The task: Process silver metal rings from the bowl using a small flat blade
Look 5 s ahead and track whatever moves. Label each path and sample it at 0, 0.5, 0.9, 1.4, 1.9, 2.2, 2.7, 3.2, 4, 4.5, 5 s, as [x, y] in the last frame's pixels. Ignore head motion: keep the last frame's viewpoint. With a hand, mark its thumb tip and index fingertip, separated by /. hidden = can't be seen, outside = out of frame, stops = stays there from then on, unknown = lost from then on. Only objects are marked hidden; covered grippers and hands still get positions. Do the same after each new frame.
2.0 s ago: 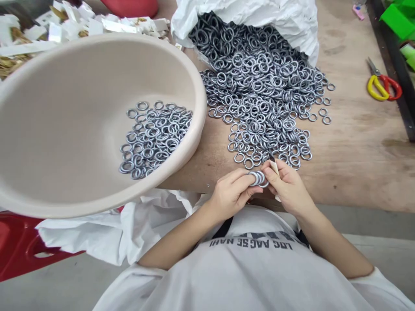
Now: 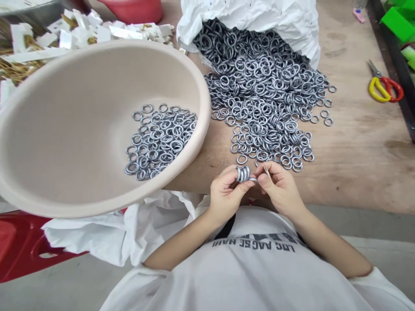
small flat blade with white handle: [267, 172] [281, 166] [261, 185] [275, 164] [259, 182] [269, 181] [277, 177] [263, 182] [269, 178] [265, 184] [262, 184]
bunch of silver metal rings: [244, 175] [251, 176] [251, 176] [234, 171] [235, 169] [249, 176] [253, 178] [248, 176] stops
left hand: [255, 181]/[254, 181] [258, 184]/[258, 183] [260, 184]/[256, 185] [246, 180]/[243, 178] [246, 176]/[246, 171] [259, 185]/[259, 182] [265, 189]/[263, 188] [260, 185]/[255, 183] [256, 184]/[257, 181] [258, 183]/[254, 181] [255, 185]/[253, 182]
right hand: [258, 173]/[257, 177] [270, 169]/[269, 171] [261, 188]/[266, 196] [267, 168]/[272, 165] [262, 181]/[260, 178] [263, 184]/[262, 183] [265, 178]/[265, 182] [262, 185]/[269, 196] [259, 182]/[260, 184] [264, 186]/[265, 188] [260, 189]/[265, 197]

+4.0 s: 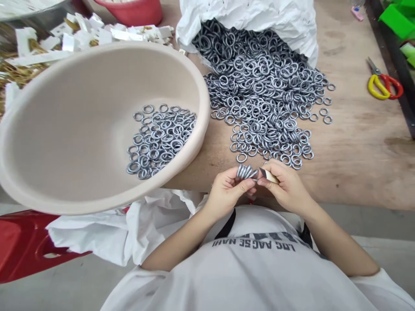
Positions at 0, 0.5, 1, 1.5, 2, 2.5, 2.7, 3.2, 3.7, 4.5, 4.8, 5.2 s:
small flat blade with white handle: [268, 175] [265, 181] [262, 182] [270, 167] [271, 172] [282, 165] [271, 179] [265, 171] [264, 161] [225, 146] [188, 135] [236, 162]
bunch of silver metal rings: [246, 173] [246, 173] [247, 174] [231, 168] [253, 177] [254, 175] [252, 175] [248, 182] [146, 141] hidden hidden hidden
bunch of silver metal rings: hidden hidden hidden hidden hidden hidden hidden hidden hidden [211, 146] [174, 142] [214, 170]
left hand: [256, 182]/[257, 179] [257, 180]/[254, 178] [254, 182]/[253, 179] [245, 175]/[240, 173] [262, 187]/[261, 185] [262, 188]/[261, 181] [260, 186]/[259, 180] [258, 193]/[258, 188] [151, 163]/[163, 179] [148, 160]/[161, 166] [149, 167]/[143, 162] [217, 179]/[217, 170]
right hand: [259, 180]/[260, 182] [264, 183]/[264, 186] [260, 186]/[264, 194] [266, 172]/[269, 170] [261, 180]/[264, 177] [272, 170]/[269, 175] [269, 182]/[271, 190] [266, 175]/[274, 189] [263, 165]/[268, 175] [217, 152]/[213, 147] [174, 140]/[179, 144] [223, 166]/[219, 167]

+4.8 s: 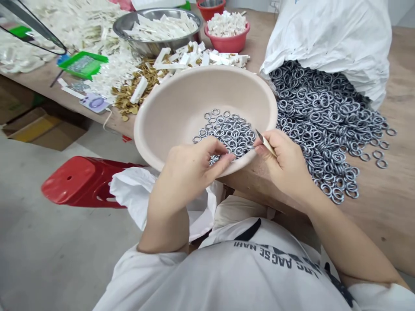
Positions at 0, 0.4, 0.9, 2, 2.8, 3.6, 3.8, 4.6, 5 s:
small flat blade with white handle: [267, 143] [301, 175] [318, 188] [308, 179] [301, 169] [315, 183] [313, 185] [301, 193] [307, 175]
bunch of silver metal rings: [254, 146] [279, 176] [303, 191] [303, 209] [272, 158] [296, 186] [294, 186] [295, 187] [289, 183]
left hand: [232, 158]/[226, 153] [279, 184]/[281, 177] [303, 199]/[299, 200] [302, 216]/[296, 214] [274, 163]/[272, 161] [295, 195]/[294, 191] [299, 197]/[294, 194] [297, 195]/[297, 197] [290, 191]/[291, 195]
right hand: [258, 145]/[255, 148] [287, 176]/[284, 175] [308, 190]/[305, 187] [309, 185]/[310, 198] [298, 172]/[293, 166] [304, 177]/[303, 194] [303, 180]/[304, 195] [298, 196]/[306, 209] [301, 175]/[301, 182]

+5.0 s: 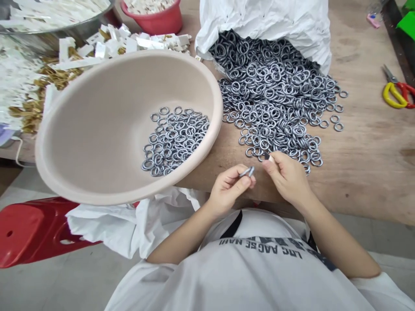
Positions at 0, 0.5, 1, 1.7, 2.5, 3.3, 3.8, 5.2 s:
small flat blade with white handle: [270, 158] [248, 158] [251, 159] [273, 167] [262, 182] [277, 159] [278, 170] [280, 163]
bunch of silver metal rings: [248, 173] [231, 163] [229, 165] [247, 171] [250, 176] [252, 155] [253, 168] [257, 177]
left hand: [250, 181]/[253, 185] [235, 168]/[239, 172] [230, 166]/[232, 180] [256, 180]/[256, 180] [256, 182]/[254, 186] [255, 160]/[253, 164] [260, 177]/[261, 175] [264, 184]/[263, 185]
right hand: [263, 160]/[267, 165] [252, 158]/[251, 157] [255, 158]/[253, 160] [261, 168]/[261, 170] [258, 186]/[266, 193] [276, 166]/[272, 153] [272, 176]/[268, 172] [270, 167]/[266, 170]

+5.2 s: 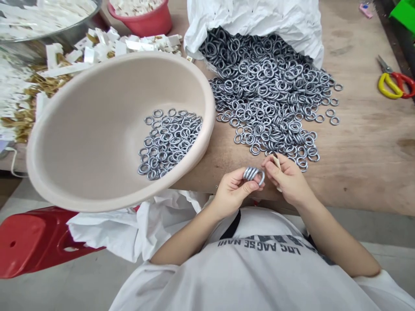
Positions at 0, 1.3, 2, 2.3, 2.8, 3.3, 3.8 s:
small flat blade with white handle: [276, 161] [255, 152] [273, 164] [265, 174] [256, 155] [267, 166] [264, 174]
bunch of silver metal rings: [253, 175] [226, 164] [253, 170] [252, 170] [226, 161] [244, 164] [250, 165]
left hand: [260, 183]/[260, 184] [236, 168]/[235, 170] [261, 180]/[263, 178] [259, 178]/[261, 173] [237, 170]/[236, 167] [252, 168]/[252, 168] [255, 161]/[254, 174]
right hand: [266, 165]/[262, 169] [255, 155]/[259, 152] [264, 165]/[264, 169] [263, 178]/[271, 187] [258, 159]/[260, 156] [255, 172]/[254, 163] [260, 179]/[263, 178]

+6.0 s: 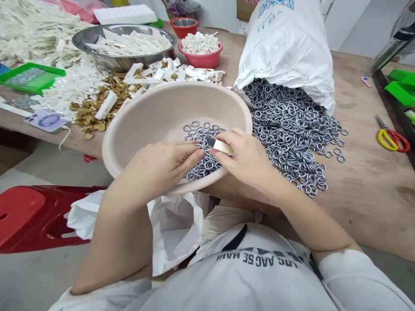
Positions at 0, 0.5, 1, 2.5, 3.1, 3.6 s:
small flat blade with white handle: [220, 145] [235, 150] [342, 126] [311, 189] [290, 201] [295, 192]
single silver metal ring: hidden hidden hidden [297, 195] [287, 194] [283, 195]
right hand: [212, 150]/[215, 144] [233, 152]/[229, 148] [337, 122]/[330, 120] [302, 192]/[297, 195] [291, 205]/[295, 215] [291, 194]/[293, 195]

